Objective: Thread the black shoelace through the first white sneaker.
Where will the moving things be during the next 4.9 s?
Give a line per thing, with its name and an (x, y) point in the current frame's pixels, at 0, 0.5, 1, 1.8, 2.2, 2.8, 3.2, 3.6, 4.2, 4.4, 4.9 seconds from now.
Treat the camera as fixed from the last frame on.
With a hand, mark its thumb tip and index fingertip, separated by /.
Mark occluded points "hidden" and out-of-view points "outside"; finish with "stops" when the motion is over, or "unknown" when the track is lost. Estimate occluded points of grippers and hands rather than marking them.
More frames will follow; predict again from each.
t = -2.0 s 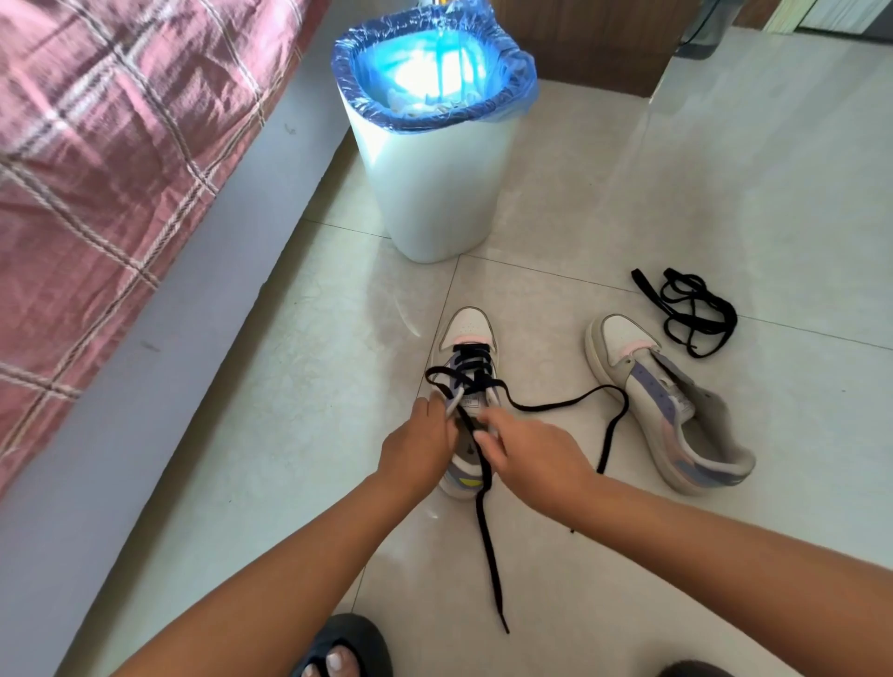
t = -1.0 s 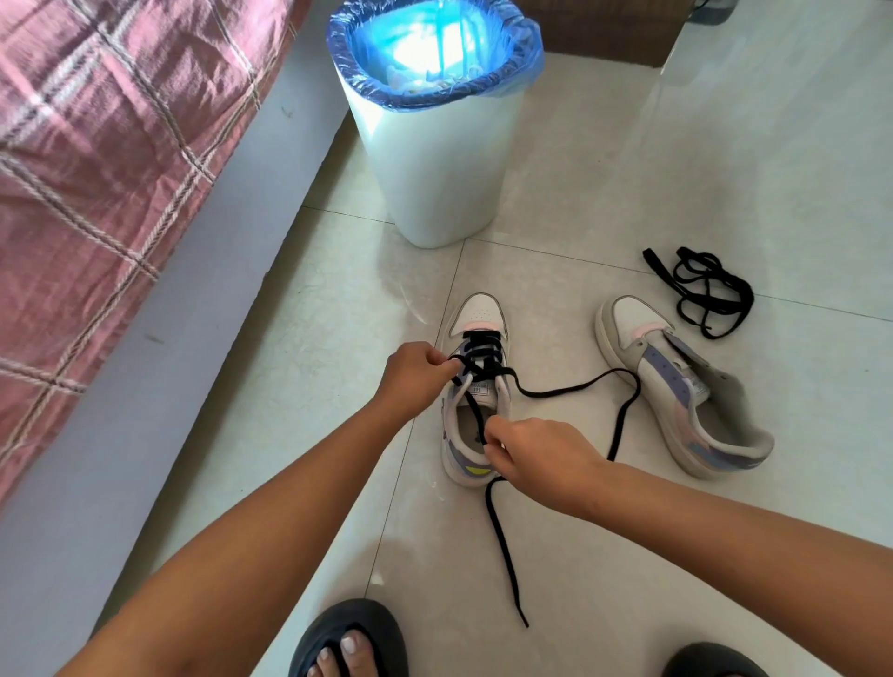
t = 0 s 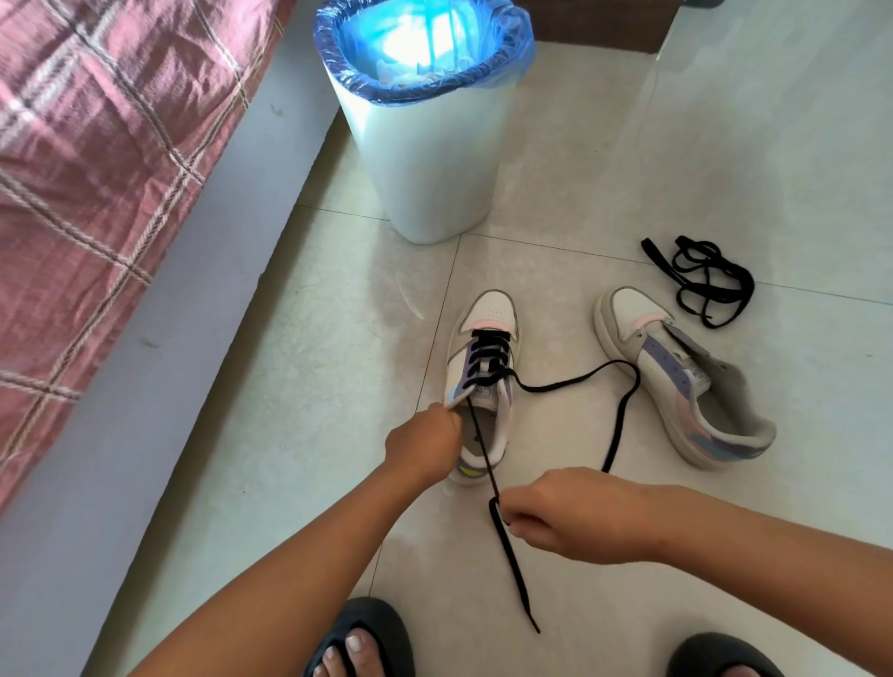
white sneaker: (481, 387) (471, 394) (461, 393) (387, 375) (388, 375) (419, 392) (417, 388) (419, 388) (446, 394) (463, 397) (473, 389)
black shoelace: (487, 374) (478, 373) (466, 381) (389, 359) (389, 355) (421, 372) (419, 364) (416, 364) (448, 361) (466, 363) (481, 371)
left hand: (443, 416)/(443, 427) (446, 418)/(439, 436) (436, 417)/(434, 435) (364, 398)/(359, 418) (364, 398)/(360, 422) (415, 371)/(408, 365) (416, 369)/(412, 368) (421, 381)/(422, 371) (459, 377)/(452, 379) (465, 381)/(461, 388) (320, 492)/(316, 494)
right hand: (502, 512)/(517, 520) (499, 380)/(496, 370) (528, 406)/(534, 401) (679, 301)/(651, 297) (700, 309)/(669, 328) (501, 375)/(492, 381) (448, 371)/(453, 354) (438, 381)/(447, 369) (477, 391)/(479, 375) (480, 410)/(498, 387) (500, 405)/(519, 393)

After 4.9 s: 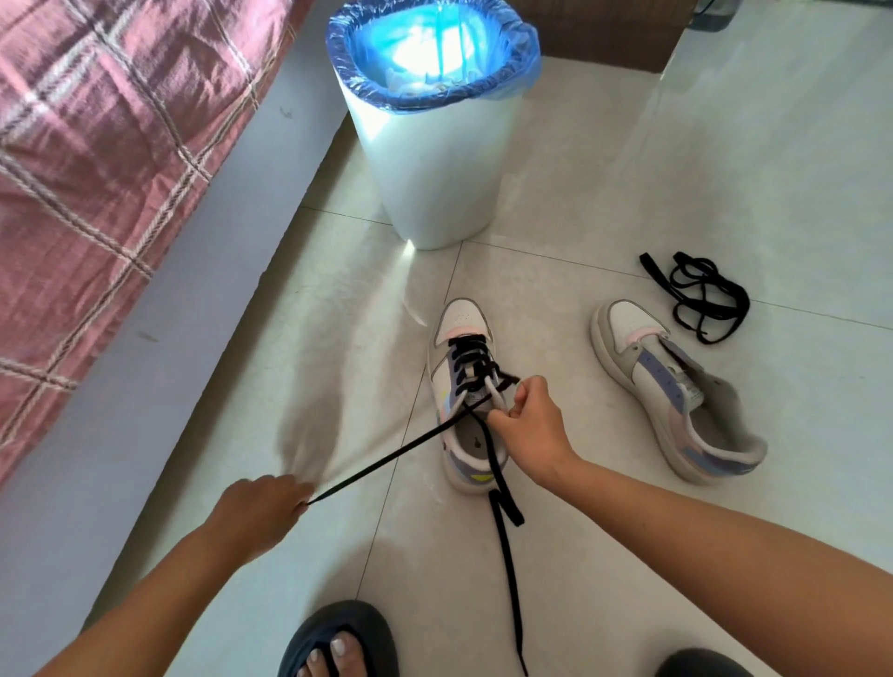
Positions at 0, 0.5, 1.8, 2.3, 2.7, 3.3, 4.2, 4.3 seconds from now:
left hand: (311, 492)/(308, 494) (480, 388)/(469, 380) (435, 428)/(428, 437) (384, 470)/(369, 482) (474, 384)/(461, 372) (472, 383)/(461, 373) (480, 382)/(477, 371) (480, 379)/(476, 370)
right hand: (495, 412)/(514, 400) (508, 350)/(508, 351) (503, 402)/(520, 408) (502, 402)/(517, 405) (497, 388)/(503, 375) (506, 368)/(512, 373) (504, 376)/(504, 376) (508, 378)/(509, 378)

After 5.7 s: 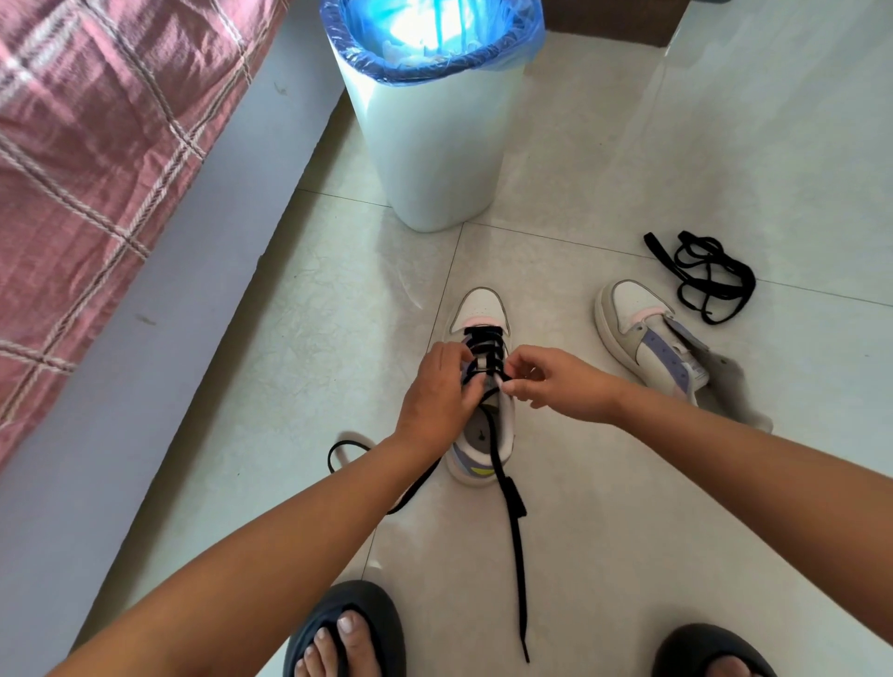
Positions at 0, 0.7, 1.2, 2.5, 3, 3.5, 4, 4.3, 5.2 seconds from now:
white sneaker: (483, 387) (482, 392) (483, 390) (483, 393) (485, 419) (488, 422) (491, 418) (491, 421) (497, 425)
black shoelace: (487, 366) (490, 373) (488, 373) (486, 369) (492, 398) (497, 404) stops
left hand: (478, 375)/(466, 357) (466, 384)/(458, 367) (469, 436)/(459, 426) (472, 386)/(471, 346) (475, 387)/(467, 389) (474, 369)/(481, 366) (471, 370)/(467, 370) (476, 370)/(459, 383) (488, 381)/(474, 395)
right hand: (502, 388)/(511, 387) (517, 375)/(533, 393) (495, 412)/(519, 436) (496, 384)/(498, 381) (507, 374)/(507, 375) (511, 363)/(501, 363) (530, 389)/(530, 382) (497, 364)/(515, 380) (506, 375)/(518, 393)

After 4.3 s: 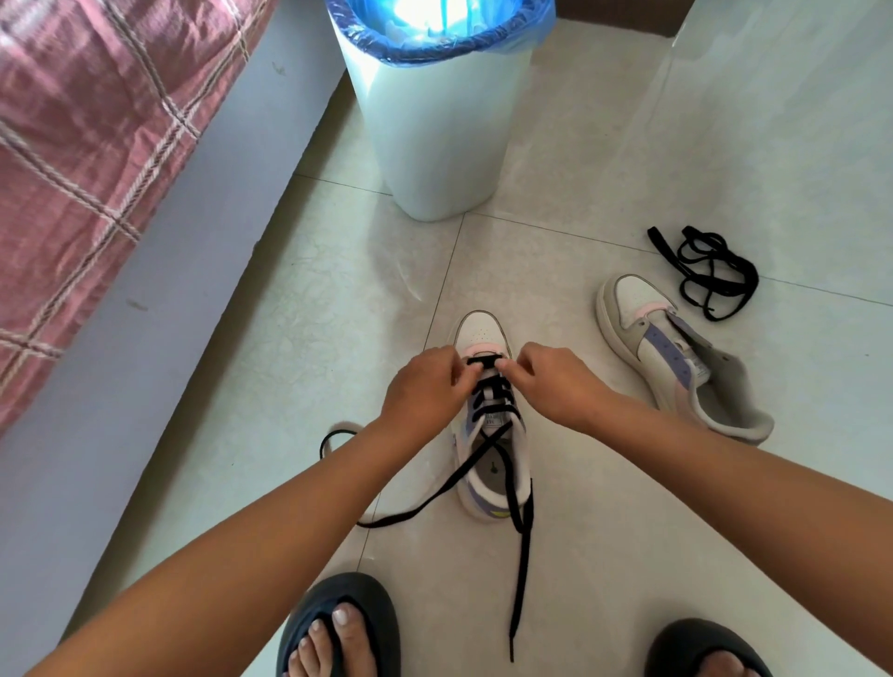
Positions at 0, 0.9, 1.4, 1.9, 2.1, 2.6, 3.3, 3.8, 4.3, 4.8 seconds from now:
white sneaker: (490, 415) (496, 418) (500, 414) (503, 418) (502, 419) (502, 420) (500, 399) (504, 390) (508, 401) (510, 404)
black shoelace: (491, 394) (498, 396) (499, 391) (508, 393) (506, 394) (505, 396) (498, 375) (503, 370) (511, 378) (511, 380)
left hand: (476, 363)/(458, 375) (487, 374)/(473, 388) (471, 365)/(458, 383) (492, 394)/(487, 398) (494, 390)/(483, 395) (495, 389)/(489, 399) (483, 369)/(477, 381) (485, 358)/(481, 373) (503, 358)/(492, 378) (501, 362)/(500, 384)
right hand: (497, 357)/(515, 373) (506, 368)/(517, 387) (509, 357)/(529, 374) (513, 394)/(522, 397) (509, 391)/(530, 394) (511, 388)/(525, 399) (502, 363)/(521, 374) (515, 358)/(520, 379) (514, 366)/(527, 377) (520, 368)/(527, 379)

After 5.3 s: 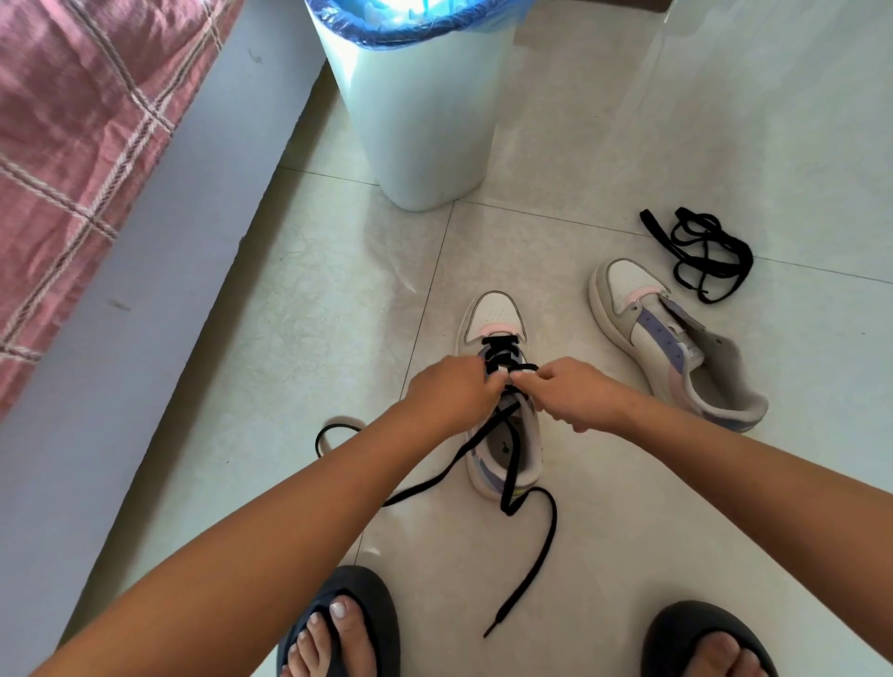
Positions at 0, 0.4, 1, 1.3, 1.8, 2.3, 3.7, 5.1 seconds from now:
white sneaker: (501, 398) (502, 402) (498, 384) (492, 380) (496, 385) (502, 389) (504, 382) (492, 365)
black shoelace: (505, 373) (507, 374) (492, 360) (488, 356) (503, 363) (506, 368) (506, 388) (492, 342)
left hand: (496, 362)/(477, 383) (495, 378)/(489, 395) (486, 360)/(474, 377) (474, 358)/(476, 379) (489, 344)/(476, 367) (500, 377)/(471, 397) (464, 370)/(459, 342) (464, 299)/(466, 294)
right hand: (515, 374)/(536, 404) (520, 385)/(525, 397) (495, 358)/(516, 361) (503, 349)/(510, 365) (512, 359)/(519, 376) (517, 391)/(536, 396) (500, 456)/(507, 491) (505, 346)/(505, 350)

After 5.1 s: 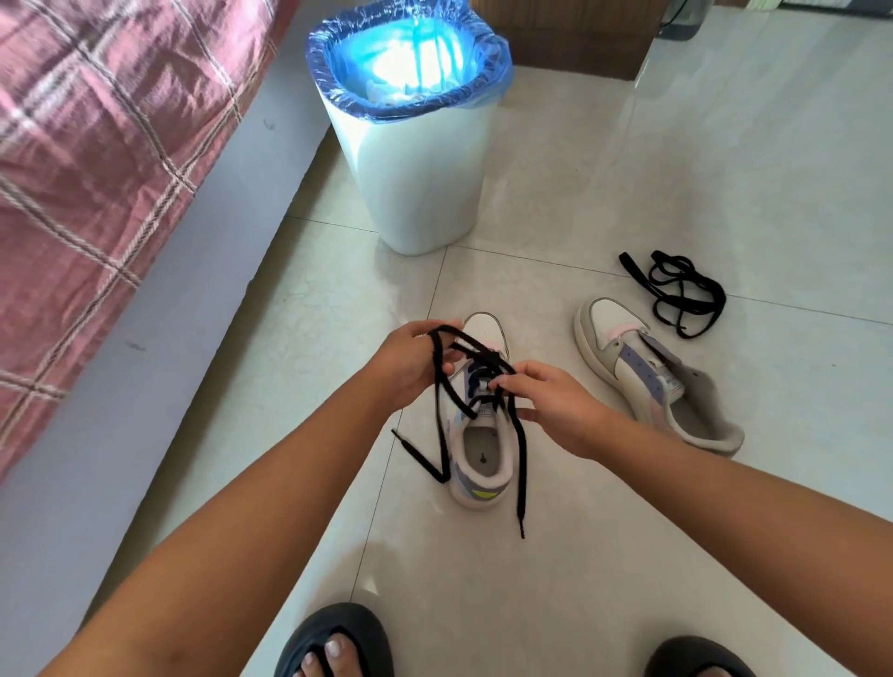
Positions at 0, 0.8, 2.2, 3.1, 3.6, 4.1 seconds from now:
black shoelace: (483, 377) (467, 355) (477, 348) (474, 365) (484, 367) (489, 367)
left hand: (456, 337)/(458, 332) (488, 337)/(495, 372) (382, 350)/(377, 343) (475, 359)/(494, 355) (426, 322)/(421, 337) (380, 327)/(383, 353)
right hand: (495, 380)/(495, 384) (525, 254)/(516, 247) (491, 326)/(464, 359) (488, 364)/(479, 352) (502, 367)/(506, 367) (511, 355)/(510, 359)

